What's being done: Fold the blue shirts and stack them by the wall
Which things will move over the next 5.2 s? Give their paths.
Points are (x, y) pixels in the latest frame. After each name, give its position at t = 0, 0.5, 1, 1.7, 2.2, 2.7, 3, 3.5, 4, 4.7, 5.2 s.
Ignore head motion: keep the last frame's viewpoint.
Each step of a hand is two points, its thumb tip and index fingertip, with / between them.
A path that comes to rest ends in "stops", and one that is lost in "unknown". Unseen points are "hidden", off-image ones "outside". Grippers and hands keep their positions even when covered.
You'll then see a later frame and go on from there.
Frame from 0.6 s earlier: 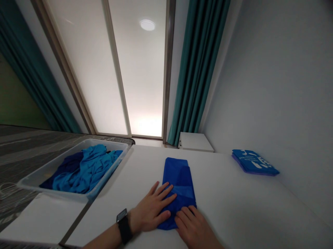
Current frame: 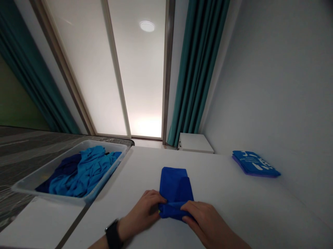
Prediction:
dark blue shirt with 2024 print: (175, 193) (177, 189) (174, 188) (173, 192) (176, 202) (179, 203) stops
left hand: (164, 212)/(168, 205) (160, 204)/(160, 195) (159, 197)/(159, 194) (161, 177)/(167, 174) (160, 192)/(167, 188) (159, 190)/(162, 189) (160, 188)/(162, 189) (160, 187)/(160, 189) (160, 186)/(160, 189) (159, 187)/(161, 189) (166, 216)/(165, 217)
right hand: (185, 218)/(179, 215) (174, 173)/(173, 176) (170, 169)/(170, 169) (181, 177)/(177, 176) (182, 182)/(179, 186) (165, 188)/(163, 187) (166, 184)/(166, 187) (167, 185)/(165, 182) (166, 213)/(162, 191) (174, 208)/(164, 196) (173, 216)/(167, 213)

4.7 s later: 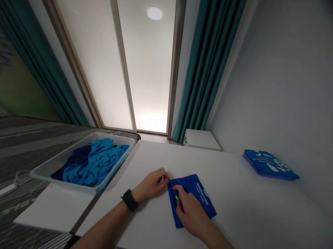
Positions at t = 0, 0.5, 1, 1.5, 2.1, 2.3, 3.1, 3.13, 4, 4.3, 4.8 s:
left hand: (168, 182)/(169, 184) (175, 211)/(173, 211) (177, 216)/(175, 215) (177, 215)/(174, 215) (167, 197)/(166, 201) (164, 180)/(167, 178) (167, 182)/(170, 182) (167, 182)/(171, 182) (164, 183)/(170, 186) (165, 183)/(169, 186) (179, 214)/(187, 195)
right hand: (182, 203)/(172, 191) (182, 211)/(176, 208) (186, 224)/(180, 220) (187, 221)/(184, 227) (187, 225)/(178, 217) (183, 197)/(176, 195) (171, 227)/(166, 200) (171, 225)/(165, 200) (186, 174)/(188, 179) stops

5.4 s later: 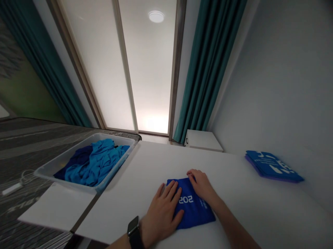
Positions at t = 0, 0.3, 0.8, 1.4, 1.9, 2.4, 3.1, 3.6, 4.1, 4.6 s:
dark blue shirt with 2024 print: (190, 201) (181, 195) (167, 187) (172, 191) (167, 187) (172, 182) (186, 188) stops
left hand: (183, 212)/(184, 188) (167, 197)/(176, 183) (189, 202)/(189, 180) (172, 189)/(173, 174) (163, 176)/(167, 166) (153, 198)/(159, 185) (167, 194)/(173, 187) (169, 201)/(170, 195) (167, 199)/(171, 195) (167, 198)/(170, 198)
right hand: (190, 174)/(187, 176) (192, 179)/(188, 178) (194, 174)/(189, 175) (179, 185)/(174, 177) (173, 200)/(172, 187) (197, 179)/(189, 176) (194, 173)/(188, 169) (200, 209)/(197, 208) (206, 207)/(199, 208) (207, 208)/(202, 210)

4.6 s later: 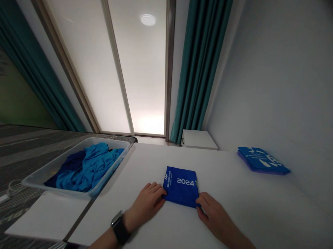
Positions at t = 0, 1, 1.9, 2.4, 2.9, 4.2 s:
dark blue shirt with 2024 print: (181, 185) (189, 192) (189, 192) (187, 192) (187, 192) (190, 192)
left hand: (162, 199)/(165, 198) (175, 177)/(178, 168) (188, 214)/(190, 182) (190, 194)/(190, 178) (187, 202)/(186, 179) (176, 179)/(177, 169)
right hand: (202, 206)/(196, 208) (196, 199)/(186, 194) (192, 191)/(193, 178) (189, 189)/(185, 175) (191, 186)/(190, 173) (192, 173)/(194, 169)

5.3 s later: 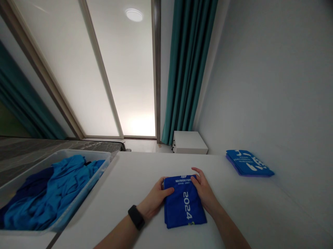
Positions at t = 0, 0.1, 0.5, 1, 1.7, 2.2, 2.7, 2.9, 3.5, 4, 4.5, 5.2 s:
dark blue shirt with 2024 print: (183, 200) (183, 200) (179, 191) (210, 186) (258, 155) (255, 153) (257, 152) (257, 153) (260, 152) (262, 152) stops
left hand: (176, 189)/(174, 181) (177, 188)/(177, 181) (170, 180)/(173, 179) (199, 174)/(198, 173) (242, 151)/(239, 149) (238, 150)/(236, 149) (242, 150)/(240, 149) (242, 149)/(240, 148) (233, 148)/(232, 149) (236, 148)/(233, 149) (234, 148)/(232, 149) (241, 157)/(241, 149)
right hand: (190, 176)/(191, 168) (190, 176)/(191, 169) (190, 189)/(187, 180) (218, 195)/(210, 187) (266, 162)/(262, 159) (259, 161)/(260, 161) unknown

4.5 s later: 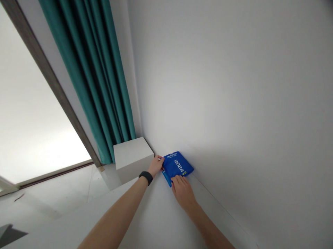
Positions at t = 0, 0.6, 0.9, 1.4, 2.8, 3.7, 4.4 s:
left hand: (165, 158)/(164, 160) (169, 169)/(169, 159) (173, 174)/(170, 162) (166, 173)/(164, 163) (175, 166)/(174, 157) (185, 174)/(187, 163) (185, 175)/(187, 164)
right hand: (175, 182)/(172, 183) (172, 167)/(169, 158) (172, 164)/(168, 156) (171, 164)/(169, 156) (197, 179)/(194, 172) unknown

